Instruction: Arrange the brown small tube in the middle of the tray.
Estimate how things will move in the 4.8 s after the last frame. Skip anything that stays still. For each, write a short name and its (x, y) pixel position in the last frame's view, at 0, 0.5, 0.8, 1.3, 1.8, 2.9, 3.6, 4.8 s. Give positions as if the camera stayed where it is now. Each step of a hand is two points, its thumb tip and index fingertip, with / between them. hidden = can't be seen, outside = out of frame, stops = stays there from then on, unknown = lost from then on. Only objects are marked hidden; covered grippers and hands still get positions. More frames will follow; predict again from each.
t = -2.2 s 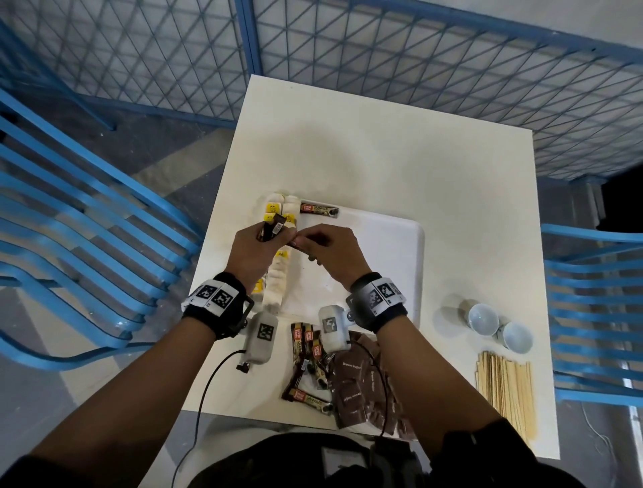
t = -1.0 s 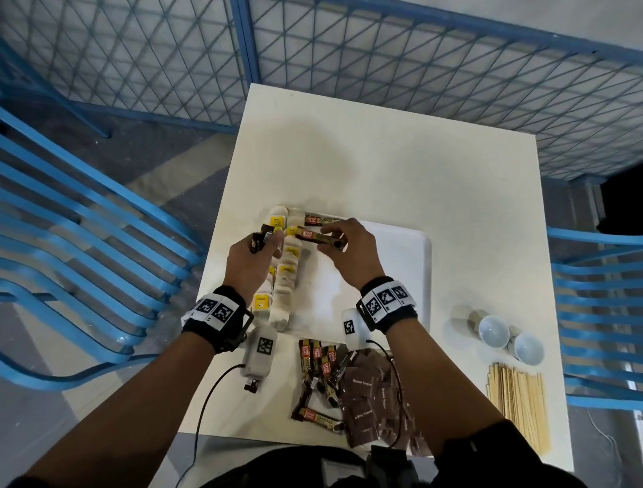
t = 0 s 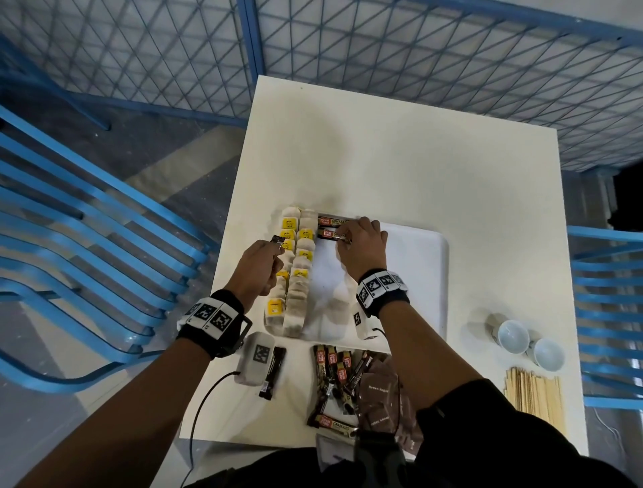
brown stick sachet: (277, 241) (285, 248) (291, 248) (322, 263) (328, 287) (324, 291) (335, 273) (340, 257)
brown stick sachet: hidden hidden hidden (281, 257) (283, 262) (273, 256) (273, 253) (270, 243)
left hand: (275, 250)/(281, 253) (288, 252)/(290, 258) (297, 250)/(301, 248) (301, 248)/(307, 267) (313, 271)/(309, 255) (291, 247)/(289, 267) (293, 248)/(298, 250) (268, 251)/(281, 251)
right hand: (343, 245)/(340, 236) (341, 242)/(342, 230) (323, 237)/(322, 234) (328, 242)/(331, 242) (337, 258)/(334, 251) (320, 273)/(317, 270) (340, 253)/(336, 254) (344, 264)/(345, 253)

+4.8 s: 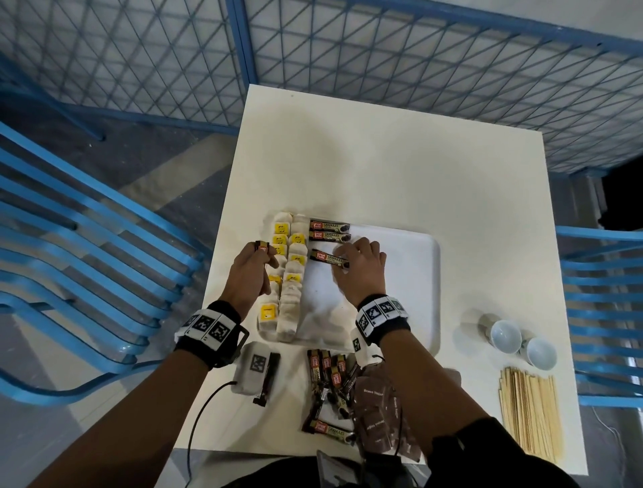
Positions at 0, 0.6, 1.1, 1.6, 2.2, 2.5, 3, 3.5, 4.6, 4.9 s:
brown stick sachet: (330, 260) (327, 247) stops
brown stick sachet: (262, 248) (260, 250) (263, 254) (278, 257) (295, 266) (293, 274) (290, 260) (293, 259) (325, 261) (324, 257)
left hand: (260, 256)/(273, 255) (256, 258)/(271, 255) (256, 258)/(277, 256) (274, 264)/(284, 249) (283, 270)/(287, 261) (285, 260)/(283, 262) (275, 260)/(270, 267) (274, 262)/(273, 267) (286, 284)/(287, 284) (282, 296)/(283, 297)
right hand: (336, 267)/(338, 257) (336, 255)/(336, 244) (337, 254)/(334, 247) (319, 251)/(320, 247) (296, 252)/(297, 251) (290, 261)/(288, 256) (311, 263)/(305, 253) (319, 256)/(320, 251) (336, 272)/(333, 262) (333, 265)/(332, 260)

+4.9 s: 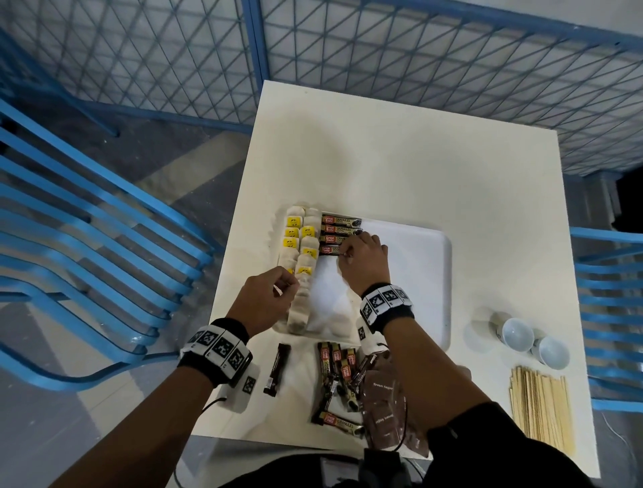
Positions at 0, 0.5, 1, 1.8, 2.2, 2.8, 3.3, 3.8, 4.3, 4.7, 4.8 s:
brown stick sachet: hidden hidden hidden hidden hidden hidden (360, 352) (343, 302) (345, 271) (345, 280) (351, 282)
brown stick sachet: hidden hidden hidden hidden hidden hidden hidden (326, 307) (305, 284) (308, 260) (308, 263)
brown stick sachet: (325, 359) (325, 359) (325, 359) (325, 359) (325, 359) (319, 361) (317, 339) (319, 307) (295, 265) stops
brown stick sachet: (277, 369) (277, 369) (277, 369) (279, 370) (289, 359) (305, 357) (297, 335) hidden hidden hidden hidden
left hand: (294, 287)/(295, 288) (286, 293)/(287, 293) (286, 291)/(287, 292) (291, 363)/(281, 350) (289, 366)/(296, 355) (316, 362)/(312, 358) (316, 339)/(309, 340) (331, 286)/(333, 299) (310, 267)/(310, 274) (333, 264)/(323, 277) (333, 267)/(324, 275)
right hand: (345, 259)/(343, 254) (342, 261)/(344, 252) (340, 260)/(345, 249) (338, 365)/(343, 352) (339, 383)/(348, 356) (346, 383)/(351, 357) (353, 357)/(358, 339) (337, 304)/(340, 284) (348, 278)/(352, 264) (354, 287)/(353, 274) (360, 285)/(358, 273)

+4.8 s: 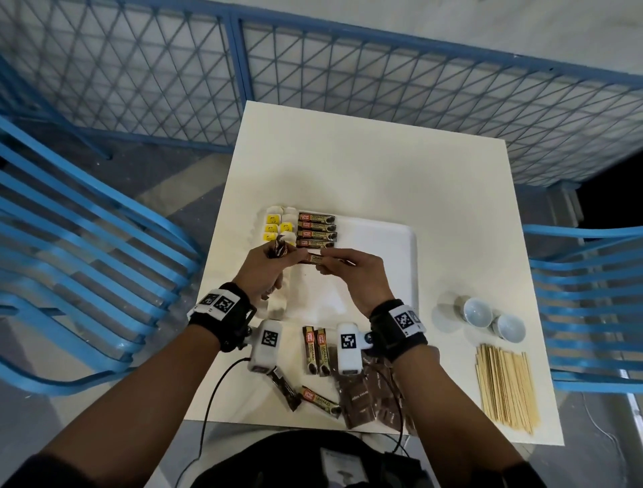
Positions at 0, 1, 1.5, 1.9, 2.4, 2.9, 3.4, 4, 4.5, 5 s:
brown stick sachet: (318, 259) (301, 259) (311, 265) (312, 263) (311, 254) stops
brown stick sachet: (281, 246) (267, 250) (260, 256) (257, 255) (255, 253) (260, 258) (278, 267) (290, 261) (293, 267) (302, 271)
brown stick sachet: (275, 249) (264, 252) (257, 259) (253, 258) (252, 253) (255, 249) (261, 243) (258, 258) (254, 262) (261, 262)
left hand: (303, 248)/(297, 257) (283, 249)/(285, 254) (279, 254)/(272, 262) (276, 254)/(268, 262) (261, 254)/(264, 263) (262, 249)/(269, 256) (271, 244)/(278, 243) (280, 258)/(279, 265) (278, 264)/(278, 267) (280, 264)/(281, 269)
right hand: (327, 263)/(326, 254) (303, 266)/(303, 255) (316, 272)/(316, 264) (319, 272)/(318, 265) (318, 262)/(318, 255) (314, 261)/(318, 252) (280, 256)/(279, 268) (291, 267)/(298, 267) (314, 272)/(310, 265) (301, 278)/(302, 265)

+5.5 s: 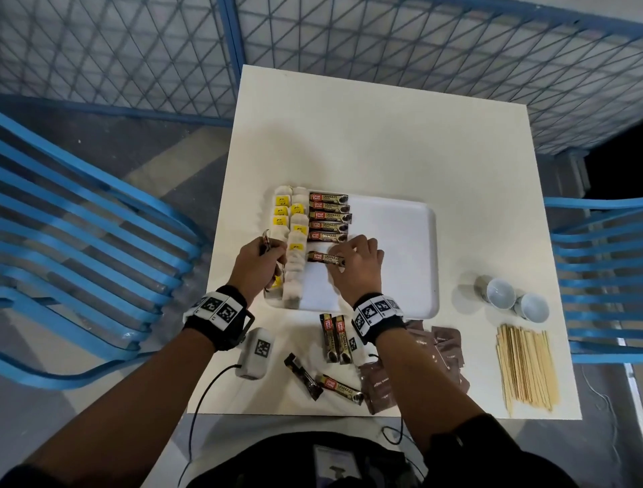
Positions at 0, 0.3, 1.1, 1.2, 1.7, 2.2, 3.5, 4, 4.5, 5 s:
brown stick sachet: (325, 259) (323, 254) (323, 246) (323, 246) hidden hidden hidden (326, 247) stops
brown stick sachet: (266, 242) (265, 238) (282, 248) (283, 249) (292, 253) (308, 262) (311, 252) (326, 265) (322, 260) (322, 256)
brown stick sachet: hidden hidden (269, 244) (269, 244) (276, 245) hidden (269, 253) (268, 262) stops
left hand: (279, 249)/(284, 252) (275, 245)/(282, 243) (289, 245)/(285, 242) (291, 245)/(284, 242) (307, 253)/(289, 240) (296, 240)/(296, 247) (290, 249)/(287, 254) (284, 258)/(284, 262) (284, 264)/(284, 267) (275, 266)/(287, 262)
right hand: (332, 266)/(334, 255) (329, 264)/(331, 250) (327, 254)/(329, 247) (325, 254)/(328, 245) (306, 236)/(304, 241) (300, 243)/(305, 243) (310, 261)/(315, 245) (330, 276)/(333, 262) (329, 269)/(329, 260) (327, 267)/(330, 252)

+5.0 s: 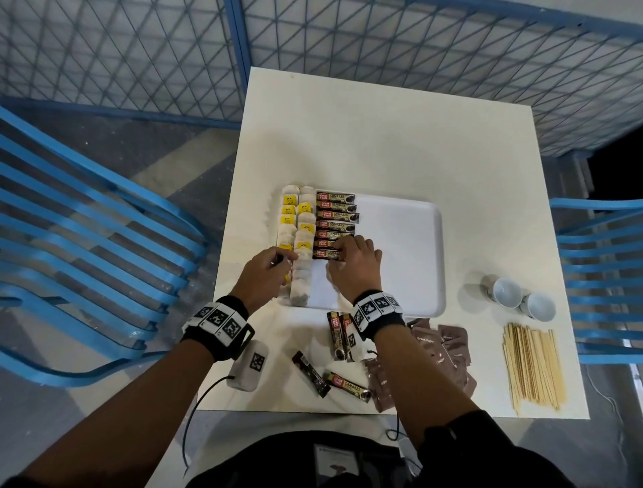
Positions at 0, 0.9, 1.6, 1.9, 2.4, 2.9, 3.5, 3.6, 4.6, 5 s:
brown stick sachet: (277, 260) (304, 264) (315, 252) (317, 257) (314, 262) (338, 264) (330, 270) stops
brown stick sachet: (350, 336) (350, 336) (350, 336) (350, 336) (350, 336) (350, 336) (350, 336) (350, 336) (348, 334) (338, 328)
left hand: (283, 263)/(295, 260) (302, 251)/(297, 252) (297, 260)/(298, 255) (295, 259)/(299, 253) (292, 259)/(297, 251) (292, 257)/(296, 254) (303, 292)/(307, 293) (305, 296)/(309, 297) (318, 384)/(319, 369) (303, 374)/(305, 359)
right hand: (334, 265)/(337, 250) (309, 258)/(303, 260) (338, 243)/(335, 245) (313, 255)/(319, 249) (334, 264)/(322, 256) (337, 269)/(341, 257) (334, 278)/(335, 269) (334, 277)/(335, 267) (337, 340)/(350, 323) (336, 347)/(340, 325)

